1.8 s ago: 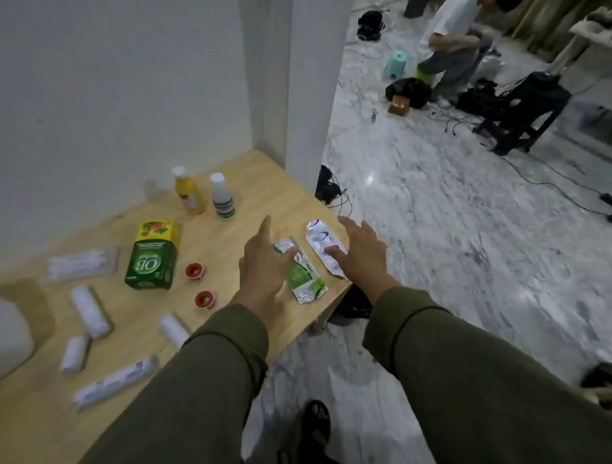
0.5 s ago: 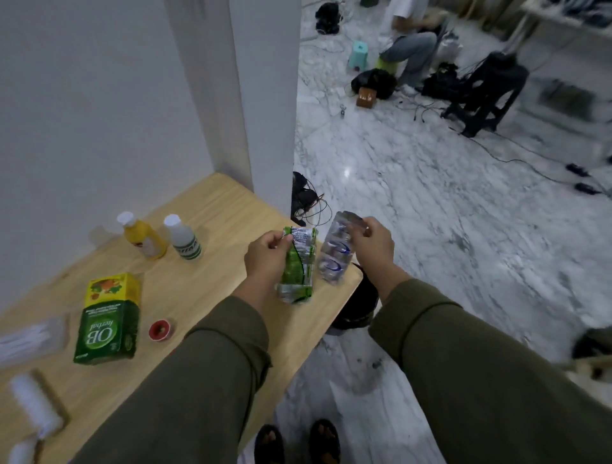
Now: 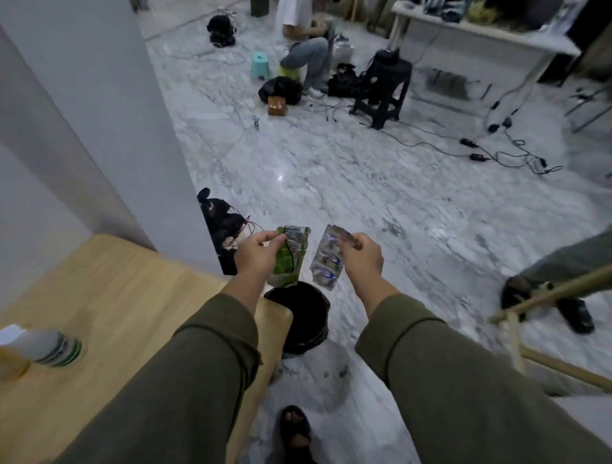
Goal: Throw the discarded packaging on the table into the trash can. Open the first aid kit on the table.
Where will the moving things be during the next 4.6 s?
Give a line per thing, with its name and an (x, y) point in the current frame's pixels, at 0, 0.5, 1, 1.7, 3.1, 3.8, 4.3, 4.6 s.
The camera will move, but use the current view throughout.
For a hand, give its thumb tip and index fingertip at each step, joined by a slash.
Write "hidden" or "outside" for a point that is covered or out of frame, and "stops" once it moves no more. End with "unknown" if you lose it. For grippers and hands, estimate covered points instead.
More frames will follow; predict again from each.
green foil wrapper: (289, 255) (303, 265) (296, 299) hidden hidden hidden hidden hidden
silver and blue foil wrapper: (330, 256) (323, 273) (305, 303) hidden hidden hidden hidden hidden
left hand: (284, 233)/(276, 234) (304, 253)/(302, 251) (299, 268)/(280, 246) (213, 265)/(175, 214) unknown
right hand: (342, 239)/(345, 248) (330, 261)/(331, 262) (313, 266)/(328, 253) (245, 258)/(270, 221) unknown

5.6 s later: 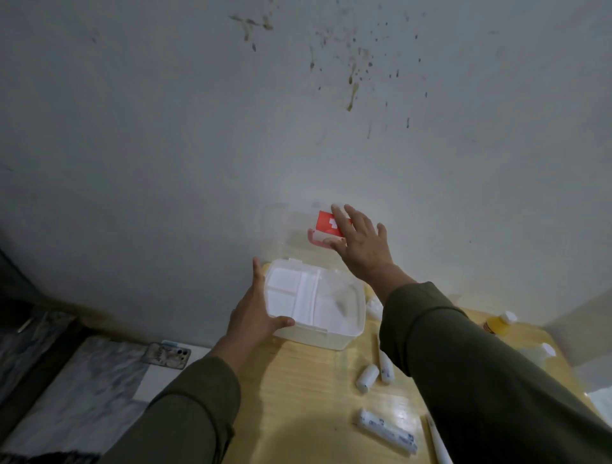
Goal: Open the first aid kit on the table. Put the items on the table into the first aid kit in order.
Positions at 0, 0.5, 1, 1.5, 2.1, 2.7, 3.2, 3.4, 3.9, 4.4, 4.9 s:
green and yellow OB Herbal box: (441, 352) (441, 352) (441, 352) (441, 352) (441, 352) (441, 343) (442, 327) (437, 304) (380, 292) (350, 295) (330, 295)
left hand: (300, 316)/(257, 255) (297, 319)/(255, 256) (297, 318)/(274, 266) (356, 327)/(331, 275) (378, 337)/(371, 302) (377, 338)/(371, 302) (377, 339)/(370, 302) (375, 336)/(367, 298) (324, 322)/(289, 272) (318, 327)/(273, 270) (319, 327)/(274, 270)
right hand: (327, 236)/(336, 206) (328, 242)/(340, 206) (344, 237)/(351, 205) (392, 274)/(405, 241) (437, 358)/(450, 321) (423, 355)/(446, 327) (444, 339)/(475, 304) (439, 320)/(475, 286) (387, 315)/(416, 266) (352, 310)/(370, 258) (327, 306)/(339, 269)

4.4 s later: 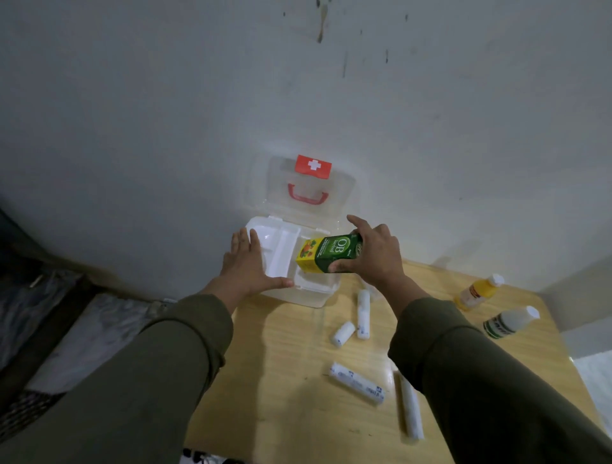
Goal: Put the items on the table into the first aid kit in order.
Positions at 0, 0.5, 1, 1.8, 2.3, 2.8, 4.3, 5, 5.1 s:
green and yellow OB Herbal box: (329, 254) (311, 255) (302, 258) (300, 259) (299, 254) (301, 260) stops
clear pack of cotton swabs: (369, 274) (369, 274) (369, 274) (369, 274) (369, 274) (369, 274) (367, 273) (376, 237) (363, 240)
left hand: (292, 283)/(250, 228) (292, 283)/(250, 227) (292, 282)/(253, 225) (293, 282)/(254, 224) (293, 281)/(254, 224) (295, 282)/(262, 224) (337, 302)/(309, 240) (324, 293)/(298, 227) (311, 289)/(283, 223)
right hand: (325, 267)/(349, 216) (303, 264)/(319, 228) (282, 262)/(296, 225) (282, 262)/(293, 221) (280, 262)/(292, 225) (307, 252)/(316, 220) (372, 293)/(386, 280) (376, 261)/(393, 241) (367, 262)/(384, 240)

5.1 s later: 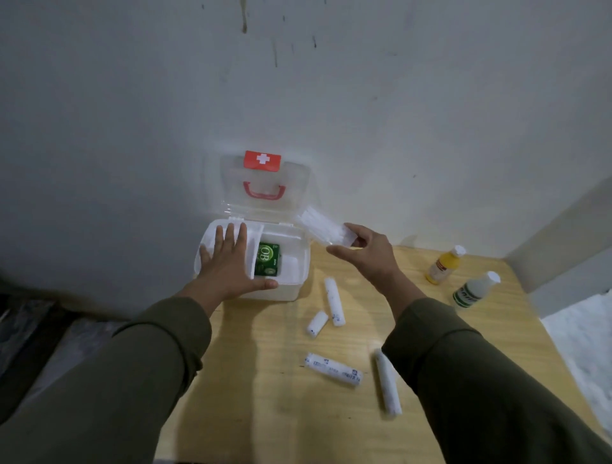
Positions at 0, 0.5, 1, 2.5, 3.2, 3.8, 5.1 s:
clear pack of cotton swabs: (325, 228) (291, 260) (266, 265) hidden hidden hidden hidden
yellow bottle with white cap: (445, 265) (445, 265) (445, 265) (445, 265) (445, 265) (445, 265) (401, 249)
white bottle with green label: (475, 290) (475, 290) (475, 290) (475, 290) (475, 290) (475, 290) (439, 266)
left hand: (276, 283)/(242, 221) (256, 288)/(221, 228) (258, 284)/(222, 228) (259, 284)/(223, 228) (345, 251)/(341, 209) (457, 272)/(458, 244) (410, 235)/(412, 226)
right hand: (327, 249)/(344, 225) (293, 264)/(308, 221) (258, 277)/(263, 235) (250, 251)/(256, 228) (370, 247)/(380, 224) (490, 296)/(499, 276) (449, 252)/(456, 241)

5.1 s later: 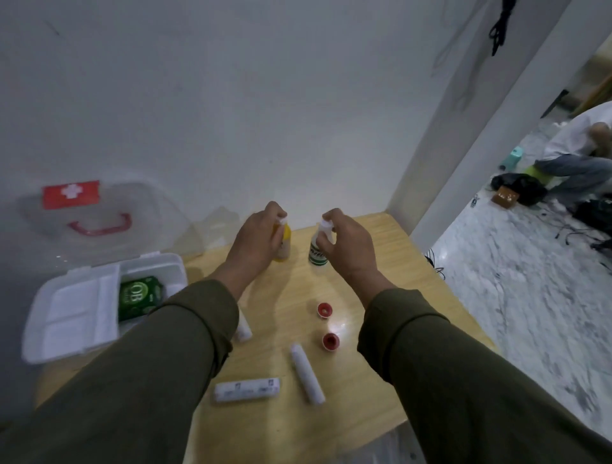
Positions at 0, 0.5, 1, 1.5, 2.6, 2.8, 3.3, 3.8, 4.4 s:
yellow bottle with white cap: (283, 239) (143, 243) (147, 261) (162, 269) stops
white bottle with green label: (319, 245) (170, 242) (159, 272) (159, 290) (170, 289) stops
long wrapped gauze roll with blue print: (247, 389) (247, 389) (247, 389) (247, 389) (247, 389) (247, 389) (247, 389) (246, 383) (221, 357)
long wrapped white gauze roll: (307, 373) (307, 373) (307, 373) (307, 373) (307, 373) (307, 373) (307, 373) (306, 373) (270, 341)
left hand: (282, 225)/(282, 215) (128, 221)/(128, 210) (137, 245)/(137, 237) (152, 260)/(153, 252) (136, 274)/(134, 262) (172, 308)/(164, 296) (252, 374)/(213, 371) (249, 386)/(225, 366) (215, 348)/(206, 332)
right hand: (321, 230)/(326, 217) (167, 221)/(177, 206) (153, 255)/(158, 239) (156, 277)/(153, 254) (216, 299)/(213, 269) (252, 321)/(247, 290) (289, 369)/(284, 335) (296, 373)/(288, 342) (264, 329)/(258, 311)

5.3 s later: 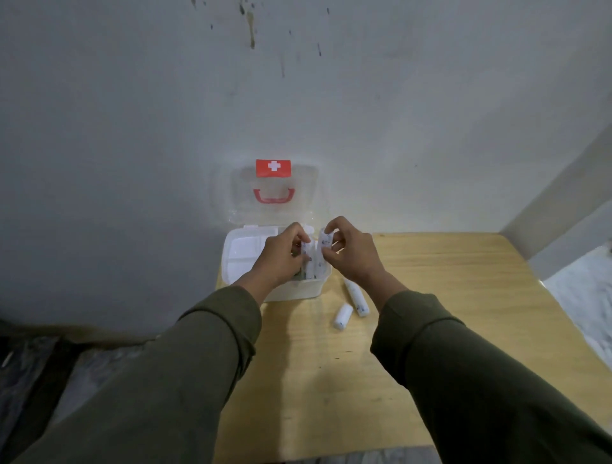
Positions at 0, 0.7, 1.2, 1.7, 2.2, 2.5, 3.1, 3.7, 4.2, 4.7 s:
long wrapped gauze roll with blue print: (309, 259) (307, 267) (304, 269) (295, 275) stops
long wrapped white gauze roll: (324, 253) (320, 256) (322, 264) (319, 268) (319, 268) (319, 268) (319, 268) (319, 268) hidden hidden
red medical tape spool: (437, 309) (437, 309) (437, 309) (437, 309) (437, 309) (437, 309) (435, 309) (430, 288) (355, 229) (243, 233)
red medical tape spool: (439, 340) (439, 340) (439, 340) (439, 340) (439, 340) (439, 340) (440, 338) (447, 316) (382, 243) (267, 241)
left hand: (306, 255)/(307, 242) (304, 270)/(306, 263) (301, 263)/(306, 263) (309, 266)/(310, 252) (388, 282)/(385, 263) (427, 310)/(424, 289) (439, 320)/(434, 298) (432, 299)/(427, 282) (358, 240)/(353, 221) (247, 242)/(243, 226)
right hand: (323, 248)/(327, 235) (322, 253)/(324, 242) (322, 266)/(319, 257) (327, 268)/(327, 253) (404, 293)/(409, 267) (447, 330)/(453, 303) (440, 349)/(442, 325) (444, 324)/(447, 309) (377, 252)/(385, 237) (263, 245)/(272, 230)

